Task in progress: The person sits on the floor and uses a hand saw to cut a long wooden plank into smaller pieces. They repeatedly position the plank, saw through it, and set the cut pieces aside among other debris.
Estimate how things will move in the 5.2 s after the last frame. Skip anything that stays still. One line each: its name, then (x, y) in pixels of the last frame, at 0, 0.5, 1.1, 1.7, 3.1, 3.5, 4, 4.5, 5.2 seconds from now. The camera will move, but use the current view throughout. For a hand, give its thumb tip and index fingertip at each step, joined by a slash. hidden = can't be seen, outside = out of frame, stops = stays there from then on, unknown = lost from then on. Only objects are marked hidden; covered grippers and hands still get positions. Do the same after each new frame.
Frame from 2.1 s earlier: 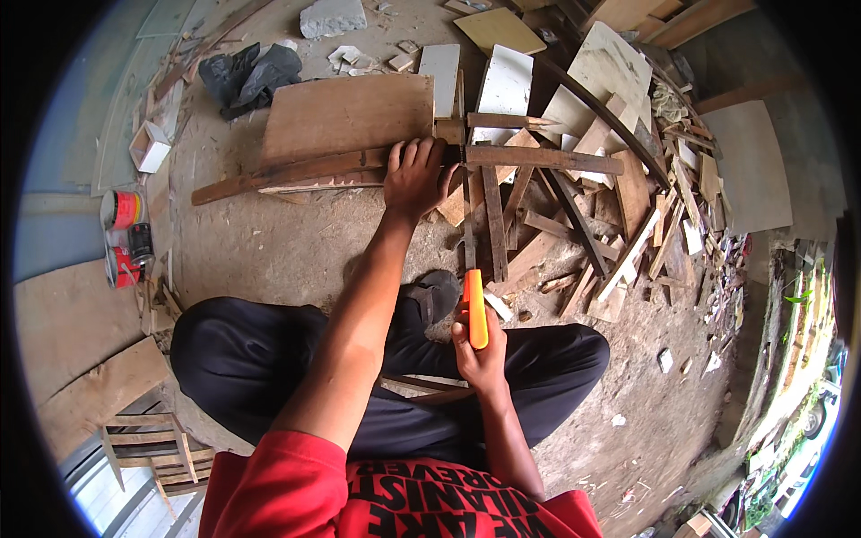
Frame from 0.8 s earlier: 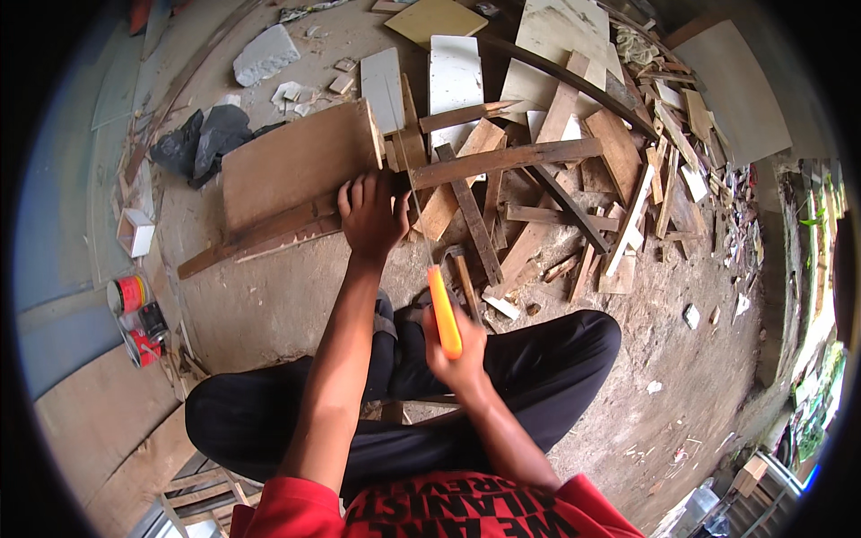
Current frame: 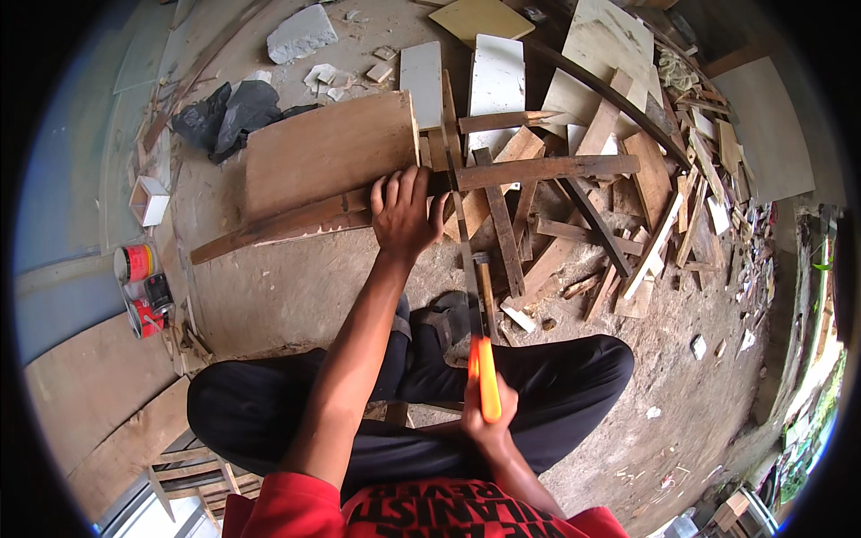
hand saw with orange handle: (472, 296) (480, 317) (475, 279) (476, 281) (616, 267) (513, 173) (433, 104) (445, 142) (533, 290)
long dark wooden plank: (413, 187) (407, 188) (407, 189) (404, 189) (408, 181) (408, 181) (392, 183) (402, 239) (420, 236)
wooden box with plywood top: (331, 157) (331, 157) (331, 157) (331, 157) (331, 157) (339, 146) (348, 153) (350, 205) (337, 205)
left hand: (443, 193)/(424, 167) (447, 192)/(429, 167) (448, 194)/(432, 169) (448, 190)/(432, 166) (363, 106)/(348, 105) (266, 151)/(246, 161) (280, 155)/(259, 164) (279, 219)/(266, 228) (467, 259)/(446, 226)
right hand: (470, 377)/(474, 381) (476, 395)/(479, 402) (472, 355)/(473, 357) (472, 357)/(473, 358) (557, 326)/(558, 333) (475, 259)/(488, 249) (410, 122)/(445, 125) (409, 181)/(440, 171) (517, 355)/(515, 357)

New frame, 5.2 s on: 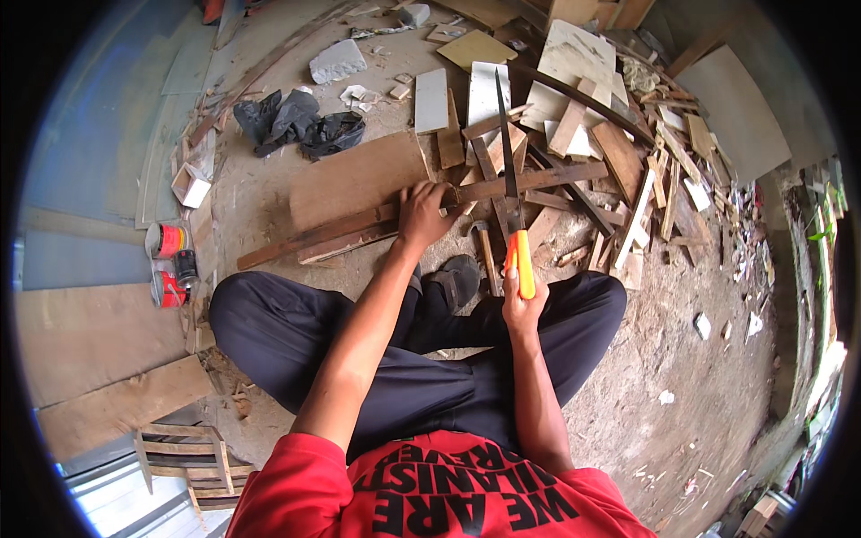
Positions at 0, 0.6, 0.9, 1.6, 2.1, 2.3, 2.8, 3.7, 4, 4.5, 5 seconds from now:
hand saw with orange handle: (514, 208) (511, 210) (492, 213) (472, 223) (476, 231) (483, 236) (472, 229) (471, 240) (484, 265) (472, 229) (472, 244)
left hand: (465, 208)/(448, 183) (443, 175)/(437, 176) (452, 203)/(441, 186) (447, 207)/(450, 191) (456, 210)/(454, 184) (458, 203)/(450, 183) (444, 191)/(425, 172) (424, 185)/(427, 185) (436, 178)/(432, 182) (436, 179)/(430, 185) (425, 182)/(426, 186)
right hand: (509, 266)/(509, 276) (507, 261)/(512, 272) (492, 268)/(496, 273) (478, 276)/(483, 285) (486, 308)/(495, 288) (498, 307)/(505, 301) (479, 297)/(485, 303) (481, 294)/(492, 315) (494, 320)/(502, 343) (484, 274)/(491, 296) (478, 291)/(483, 312)

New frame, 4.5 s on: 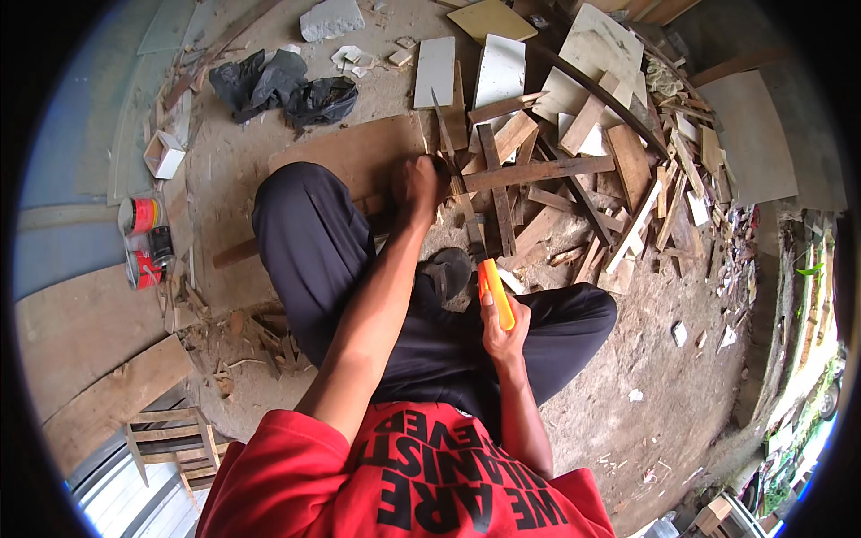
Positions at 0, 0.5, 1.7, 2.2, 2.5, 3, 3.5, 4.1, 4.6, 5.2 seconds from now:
hand saw with orange handle: (475, 238) (473, 256) (465, 239) (469, 244) (477, 268) (502, 203) (498, 223) (467, 209) (463, 229) (464, 238)
long dark wooden plank: (418, 191) (418, 192) (421, 195) (423, 195) (422, 198) (416, 190) (418, 190) (413, 171) (412, 175) (415, 178)
left hand: (434, 163)/(426, 167) (421, 166)/(422, 169) (419, 174)/(416, 181) (413, 176)/(416, 174) (425, 165)/(422, 174) (447, 157)/(440, 169) (453, 197)/(446, 176) (436, 148)/(426, 149) (423, 149)/(424, 152) (421, 158)/(424, 159)
right hand: (484, 291)/(488, 310) (476, 310)/(479, 328) (466, 291)/(471, 308) (470, 300)/(473, 318) (483, 326)/(484, 344) (504, 262)/(495, 275) (492, 274)/(491, 288) (466, 261)/(465, 281) (460, 282)/(466, 302) (464, 293)/(463, 309)

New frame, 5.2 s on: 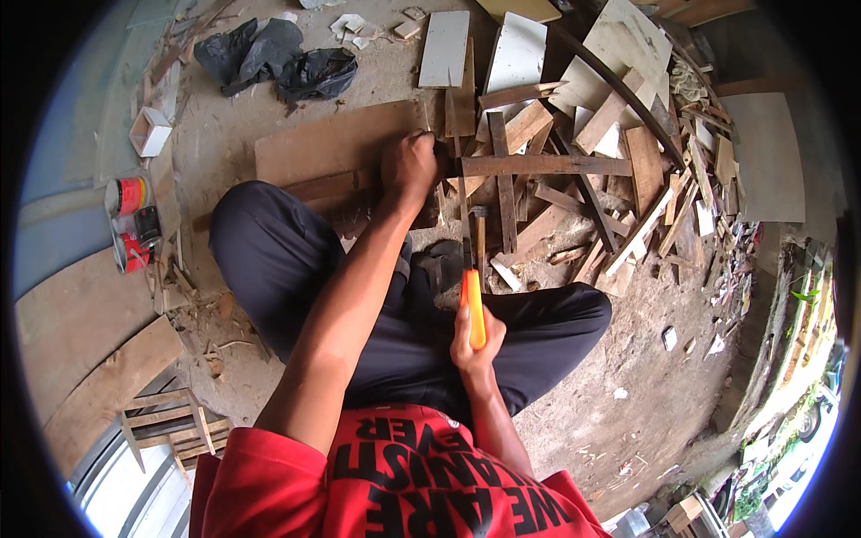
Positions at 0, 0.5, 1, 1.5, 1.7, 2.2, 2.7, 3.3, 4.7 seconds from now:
hand saw with orange handle: (467, 245) (460, 250) (460, 249) (469, 254) (470, 213) (461, 213) (460, 196) (559, 248) (473, 240)
long dark wooden plank: (417, 171) (418, 168) (415, 169) (415, 171) (415, 172) (425, 171) (414, 166) (417, 166) (409, 149)
left hand: (426, 149)/(429, 150) (416, 146)/(417, 149) (422, 145)/(417, 146) (432, 148)/(430, 148) (438, 151)/(435, 150) (428, 147)/(425, 148) (421, 149)/(414, 148) (457, 173)/(438, 152) (449, 152)/(444, 132)
right hand: (463, 305)/(460, 319) (456, 313)/(455, 328) (455, 304)/(457, 318) (468, 313)/(462, 326) (470, 272)/(464, 287) (455, 267)/(455, 282) (448, 256)/(449, 271) (534, 300)/(523, 299) (465, 296)/(467, 312)

